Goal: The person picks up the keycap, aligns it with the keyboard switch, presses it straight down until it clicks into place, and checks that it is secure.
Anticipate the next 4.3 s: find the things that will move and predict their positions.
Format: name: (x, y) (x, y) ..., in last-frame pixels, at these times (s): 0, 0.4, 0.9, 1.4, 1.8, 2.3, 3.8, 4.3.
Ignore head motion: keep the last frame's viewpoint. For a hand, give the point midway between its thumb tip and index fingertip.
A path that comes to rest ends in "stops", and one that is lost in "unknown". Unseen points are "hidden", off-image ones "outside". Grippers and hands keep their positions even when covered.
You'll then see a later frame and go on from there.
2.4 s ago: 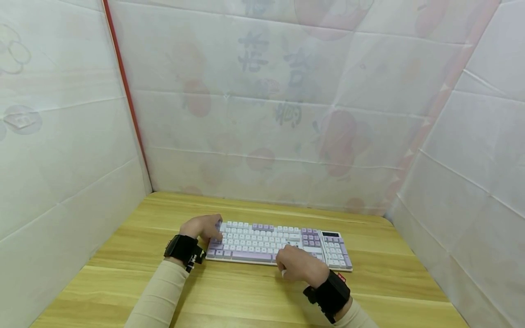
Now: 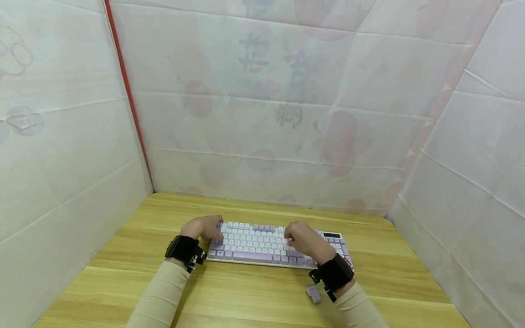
right hand: (291, 247) (293, 245) (292, 244) (292, 243) (294, 244) (295, 240) stops

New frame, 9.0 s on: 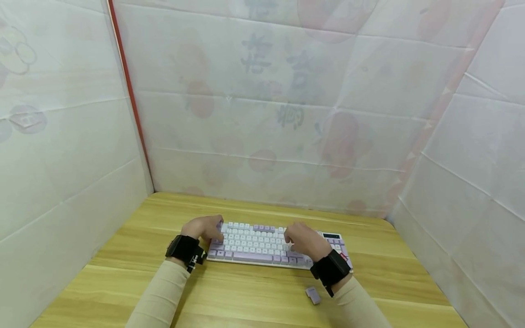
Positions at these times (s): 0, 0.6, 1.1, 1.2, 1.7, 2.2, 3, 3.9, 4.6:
right hand: (296, 245) (297, 267) (303, 280) (303, 282) (312, 290) (313, 297) stops

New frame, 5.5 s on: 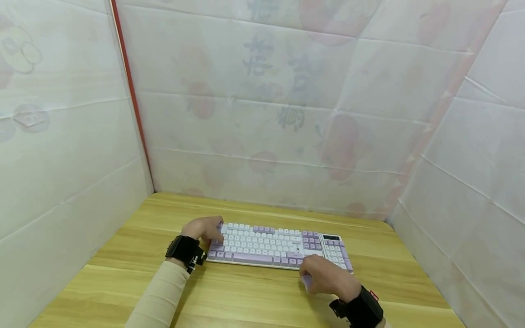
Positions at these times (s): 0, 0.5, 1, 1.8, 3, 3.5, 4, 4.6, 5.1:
wide purple keycap: (308, 282) (305, 274) (301, 269) (299, 266) (299, 262) (299, 260) (297, 258) stops
right hand: (312, 290) (309, 280) (302, 277) (301, 274) (304, 269) (304, 268) (304, 264) (299, 263) (298, 262)

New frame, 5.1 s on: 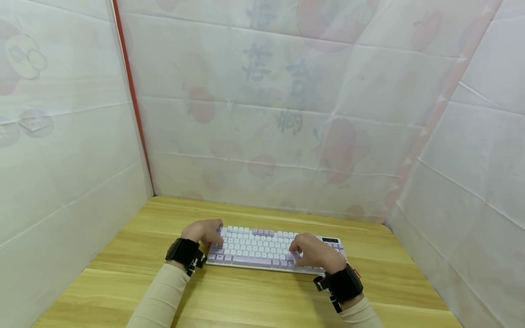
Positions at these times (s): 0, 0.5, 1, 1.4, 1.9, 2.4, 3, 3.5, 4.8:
right hand: (298, 264) (297, 264) (295, 263) (295, 262) (298, 261) (295, 257) (296, 255) stops

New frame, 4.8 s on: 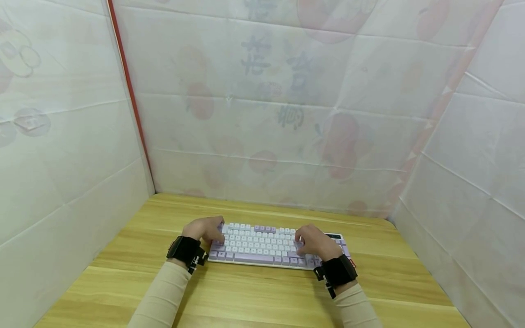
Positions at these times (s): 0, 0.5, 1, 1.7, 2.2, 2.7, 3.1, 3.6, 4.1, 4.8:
right hand: (301, 252) (302, 251) (302, 250) (304, 252) (302, 251) (303, 251) (305, 248) (305, 249) (304, 246) (308, 243)

